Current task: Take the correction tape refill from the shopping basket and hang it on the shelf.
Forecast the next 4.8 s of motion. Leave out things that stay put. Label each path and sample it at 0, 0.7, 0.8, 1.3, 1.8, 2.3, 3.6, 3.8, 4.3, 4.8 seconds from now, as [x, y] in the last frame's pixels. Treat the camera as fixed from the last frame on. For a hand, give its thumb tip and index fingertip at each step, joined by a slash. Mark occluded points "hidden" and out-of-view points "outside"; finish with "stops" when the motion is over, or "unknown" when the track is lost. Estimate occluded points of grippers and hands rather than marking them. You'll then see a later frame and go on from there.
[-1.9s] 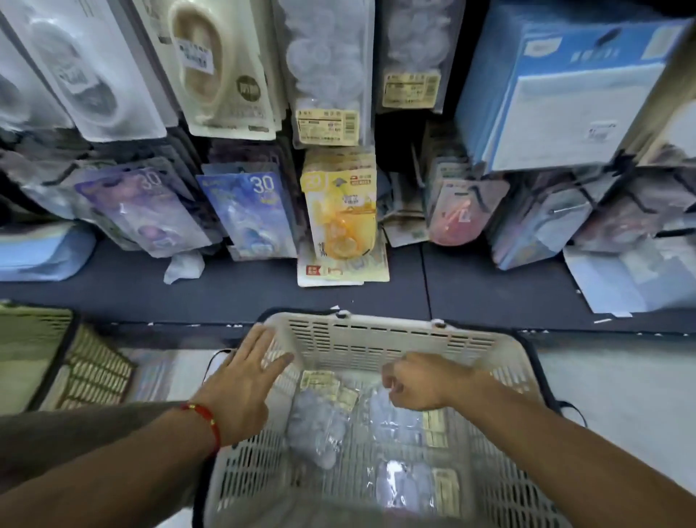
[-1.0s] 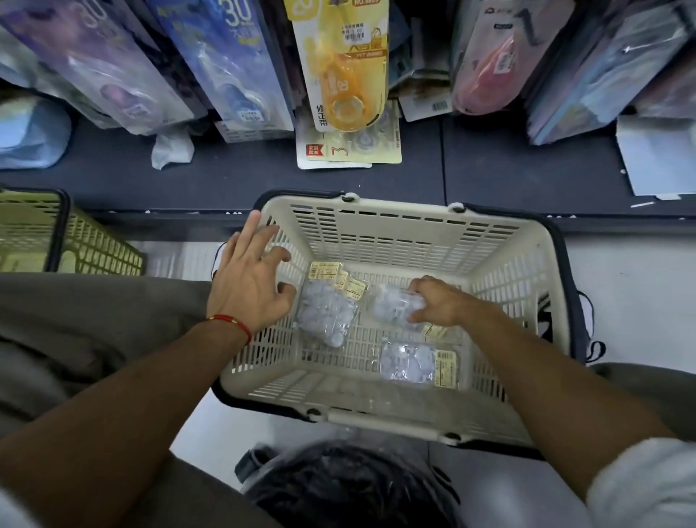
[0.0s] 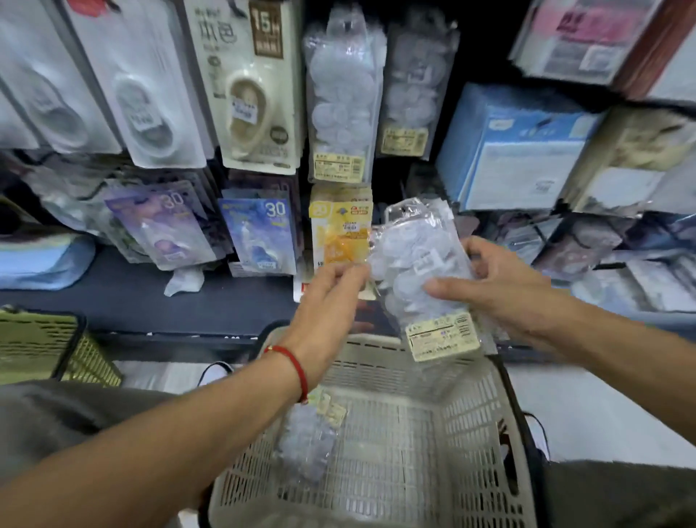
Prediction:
clear correction tape refill pack with yellow label: [426, 281] [463, 170] [465, 156] [448, 149] [416, 169] [444, 159] [413, 114] stops
clear correction tape refill pack with yellow label: [419, 283] [370, 173] [358, 163] [337, 151] [350, 159] [335, 153] [341, 114] stops
clear correction tape refill pack with yellow label: [307, 433] [307, 433] [307, 433] [307, 433] [307, 433] [307, 433] [307, 433] [307, 433] [307, 433] [299, 420]
clear correction tape refill pack with yellow label: [316, 442] [316, 442] [316, 442] [316, 442] [316, 442] [316, 442] [316, 442] [316, 442] [316, 442] [306, 430]
left hand: [373, 264]/[375, 271] [383, 151]/[360, 102] [368, 134]/[344, 79] [346, 119]/[316, 64] [368, 125]/[350, 93] [337, 116]/[320, 78] [354, 186]/[381, 125] [338, 191]/[360, 133] [279, 316]/[317, 283] [275, 392]/[269, 340]
right hand: [424, 292]/[430, 259] [463, 137]/[463, 126] [465, 121]/[463, 112] [461, 101]/[454, 101] [433, 141]/[430, 145] [473, 116]/[461, 118] [447, 156]/[466, 89] [420, 164]/[415, 98] [389, 278]/[384, 280] [296, 422]/[331, 405]

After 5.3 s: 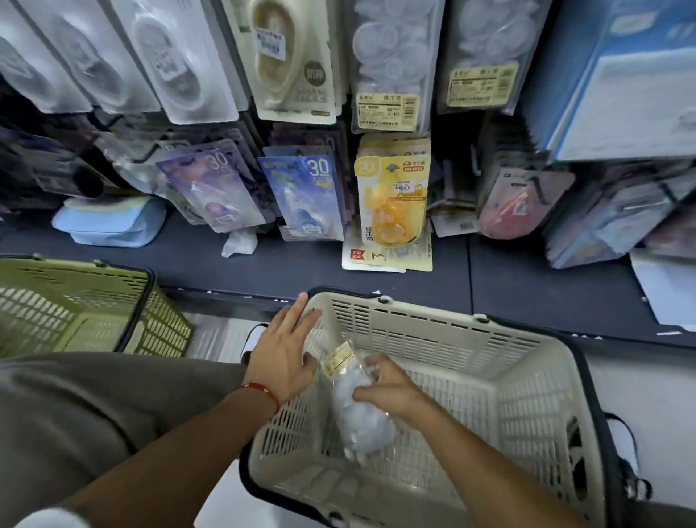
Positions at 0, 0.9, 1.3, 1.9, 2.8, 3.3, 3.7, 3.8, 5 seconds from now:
clear correction tape refill pack with yellow label: [359, 405] [571, 79] [490, 168] [480, 98] [583, 12] [474, 79] [548, 43] [552, 36] [529, 66]
clear correction tape refill pack with yellow label: [364, 412] [472, 108] [467, 182] [451, 103] [389, 54] [417, 98] [392, 96] [386, 87] outside
left hand: [310, 355]/[317, 309] [474, 148]/[453, 95] [436, 189]/[483, 104] [467, 108]/[462, 96] [395, 73]/[375, 12] [440, 73]/[414, 54] [386, 64]/[385, 35] [377, 56]/[376, 23] [481, 92]/[461, 1]
right hand: [354, 395]/[362, 363] [538, 126]/[537, 90] [499, 204]/[547, 41] [504, 132]/[484, 134] [616, 15]/[566, 61] [514, 83]/[515, 84] [609, 21]/[597, 39] [619, 9]/[601, 28] [590, 25]/[553, 55]

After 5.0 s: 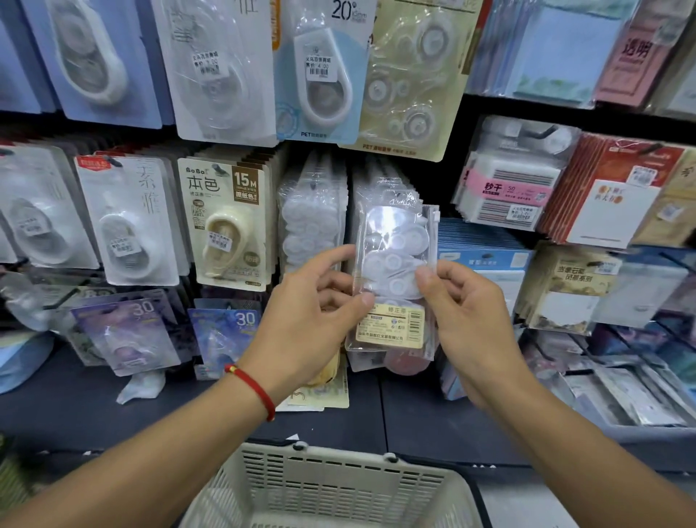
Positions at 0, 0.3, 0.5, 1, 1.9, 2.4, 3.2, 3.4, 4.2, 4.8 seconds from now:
clear correction tape refill pack with yellow label: [396, 279] [395, 270] [394, 271] [379, 242] [384, 235] [383, 230] [385, 243] stops
left hand: [367, 297]/[352, 243] [367, 283]/[352, 236] [367, 283]/[352, 237] [316, 311]/[334, 251] [384, 275]/[345, 217] [381, 274]/[350, 224] [296, 278]/[293, 208] [271, 298]/[270, 221] [205, 270]/[207, 197] [112, 260]/[102, 213]
right hand: [422, 268]/[407, 277] [425, 253]/[409, 263] [420, 253]/[411, 263] [380, 308]/[370, 256] [389, 228]/[412, 188] [415, 242]/[405, 198] [353, 272]/[334, 214] [329, 286]/[313, 235] [252, 267]/[252, 190] [235, 302]/[225, 243]

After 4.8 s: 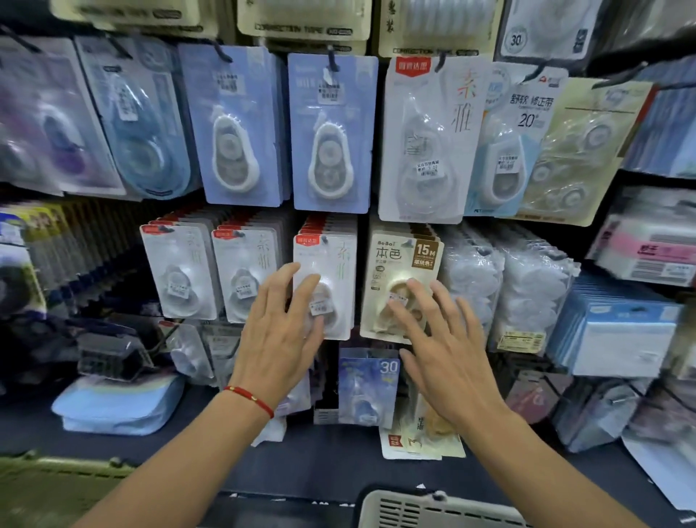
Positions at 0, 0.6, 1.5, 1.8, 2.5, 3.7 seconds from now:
left hand: [310, 318]/[307, 280] [316, 319]/[296, 272] [313, 323]/[293, 270] [313, 326]/[292, 273] [230, 315]/[227, 273] [182, 325]/[168, 270]
right hand: [408, 355]/[400, 302] [339, 316]/[365, 270] [335, 327]/[358, 273] [334, 327]/[353, 272] [265, 308]/[265, 251] [297, 326]/[308, 280]

